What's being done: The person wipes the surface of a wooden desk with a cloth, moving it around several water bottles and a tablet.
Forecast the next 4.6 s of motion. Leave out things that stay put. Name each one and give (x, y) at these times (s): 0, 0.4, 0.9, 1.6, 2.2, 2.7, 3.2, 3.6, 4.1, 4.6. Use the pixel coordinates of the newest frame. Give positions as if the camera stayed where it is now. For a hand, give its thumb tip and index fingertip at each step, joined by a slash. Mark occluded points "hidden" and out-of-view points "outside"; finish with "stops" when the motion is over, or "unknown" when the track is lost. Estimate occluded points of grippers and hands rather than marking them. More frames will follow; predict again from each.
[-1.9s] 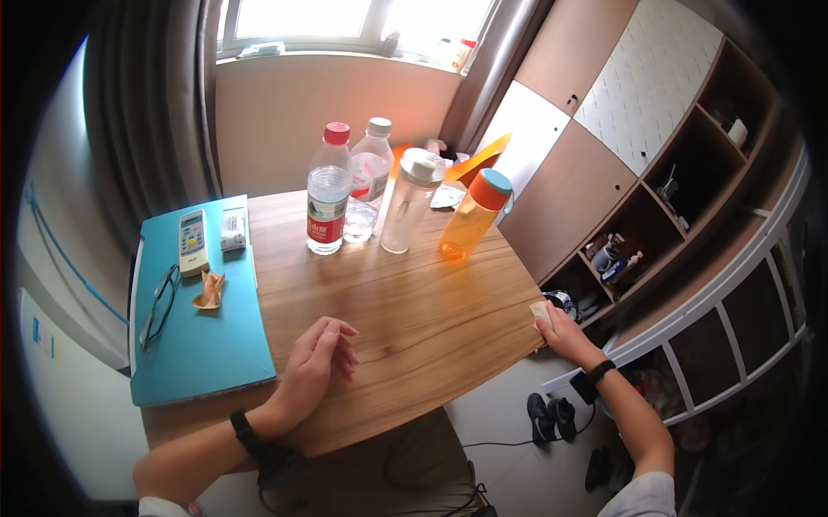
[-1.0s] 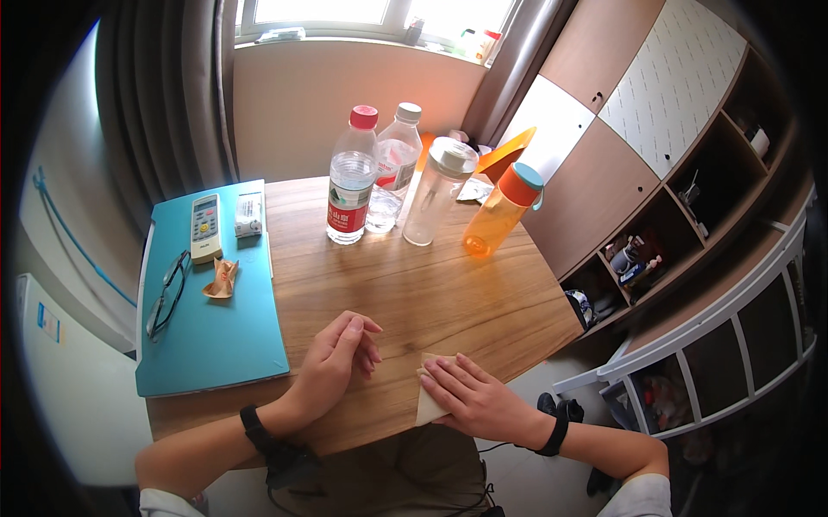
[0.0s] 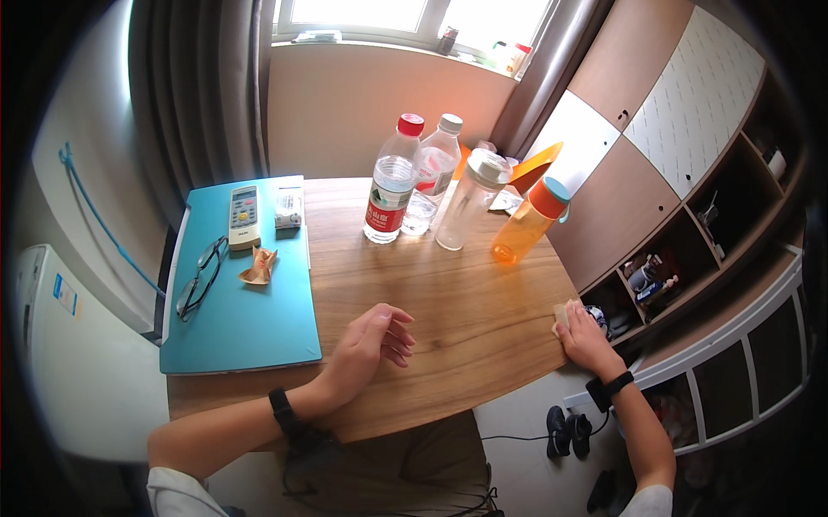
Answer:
beige cloth: (561, 318) (466, 365) (516, 320) (429, 373) (407, 329) (370, 285) (369, 267) (428, 342) (421, 337) (420, 333)
left hand: (384, 310)/(409, 323) (386, 309)/(408, 324) (406, 340)/(423, 350) (418, 361)/(422, 360) (421, 358)/(408, 323) (390, 308)/(361, 278) (377, 294)/(356, 255) (429, 373)/(430, 332) (420, 353)/(422, 336) (413, 338)/(417, 326)
right hand: (557, 328)/(569, 305) (471, 386)/(472, 340) (507, 336)/(516, 304) (455, 327)/(439, 304) (441, 247)/(412, 258) (443, 248)/(411, 255) (441, 246)/(409, 253) (442, 246)/(414, 251) (437, 250)/(430, 257) (438, 248)/(444, 261)

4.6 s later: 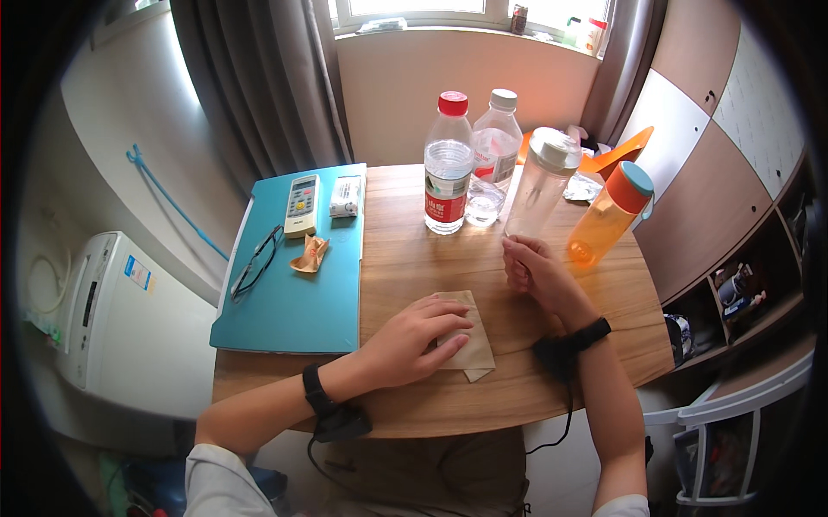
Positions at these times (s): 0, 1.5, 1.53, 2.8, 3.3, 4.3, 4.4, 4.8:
beige cloth: (471, 336) (474, 325) (471, 318) (480, 335) (478, 336) (490, 365) (482, 333) (456, 298)
left hand: (462, 340)/(469, 327) (473, 368)/(479, 333) (473, 359)/(475, 323) (469, 364)/(477, 339) (468, 361)/(474, 341) (477, 395)/(483, 365) (474, 365)/(472, 335) (466, 339)/(455, 303)
right hand: (503, 242)/(509, 256) (490, 257)/(506, 271) (490, 256)/(507, 270) (489, 258)/(503, 272) (502, 257)/(496, 270) (492, 263)/(492, 263) (490, 263)/(492, 263) (487, 269)/(494, 267)

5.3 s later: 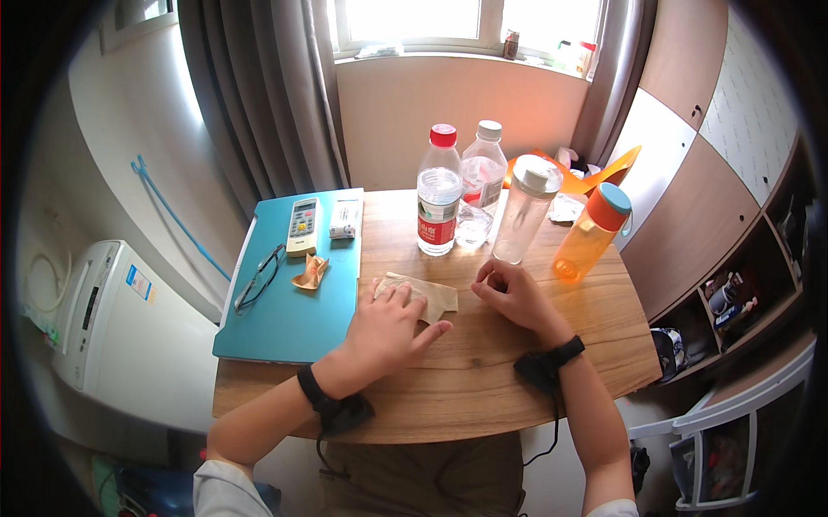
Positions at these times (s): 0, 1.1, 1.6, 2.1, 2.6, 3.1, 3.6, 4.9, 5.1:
beige cloth: (424, 296) (470, 364) (472, 358) (471, 358) (469, 361) (473, 361) (461, 335) (430, 283) (438, 280)
left hand: (445, 327)/(420, 299) (472, 374)/(463, 361) (468, 362)/(464, 354) (462, 361)/(466, 353) (461, 353)/(476, 325) (463, 366)/(470, 356) (457, 346)/(459, 338) (445, 312)/(419, 285) (451, 312)/(434, 284)
right hand: (476, 287)/(482, 285) (479, 278)/(483, 278) (477, 280)/(483, 280) (479, 281)/(483, 281) (480, 278)/(475, 280) (485, 281)/(484, 286) (496, 290)/(494, 291) (483, 275)/(510, 292) (481, 274)/(509, 291)

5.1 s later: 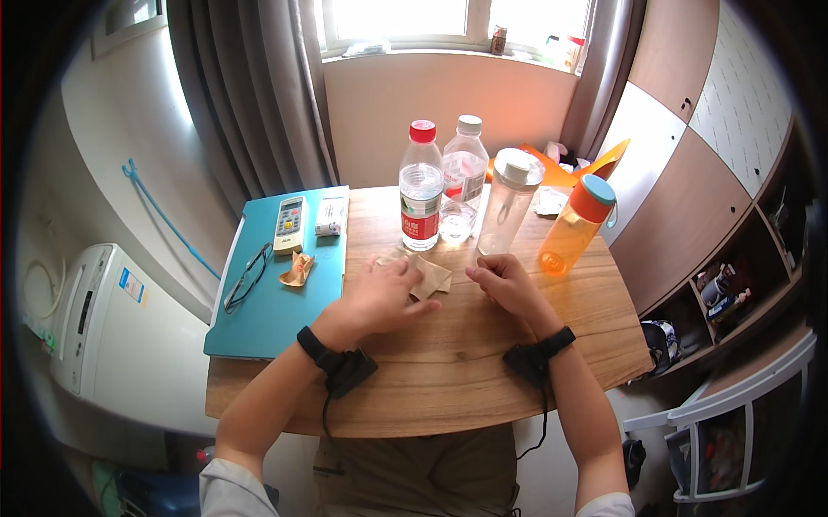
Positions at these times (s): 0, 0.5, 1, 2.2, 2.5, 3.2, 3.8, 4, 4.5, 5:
beige cloth: (424, 275) (455, 334) (410, 280) (461, 334) (439, 307) (460, 319) (460, 330) (460, 330) (460, 330) (608, 347)
left hand: (438, 306)/(421, 280) (457, 378)/(462, 339) (428, 306)/(404, 286) (460, 360)/(465, 335) (452, 335)/(440, 306) (471, 365)/(465, 323) (434, 292)/(437, 295) (431, 294)/(439, 303) (406, 282)/(418, 292) (407, 283)/(419, 298)
right hand: (467, 269)/(495, 285) (468, 268)/(495, 286) (467, 269)/(494, 286) (466, 271)/(493, 288) (466, 271)/(491, 288) (467, 272)/(492, 289) (463, 274)/(481, 292) (463, 276)/(476, 294) (489, 313)/(471, 312) (625, 313)/(613, 310)

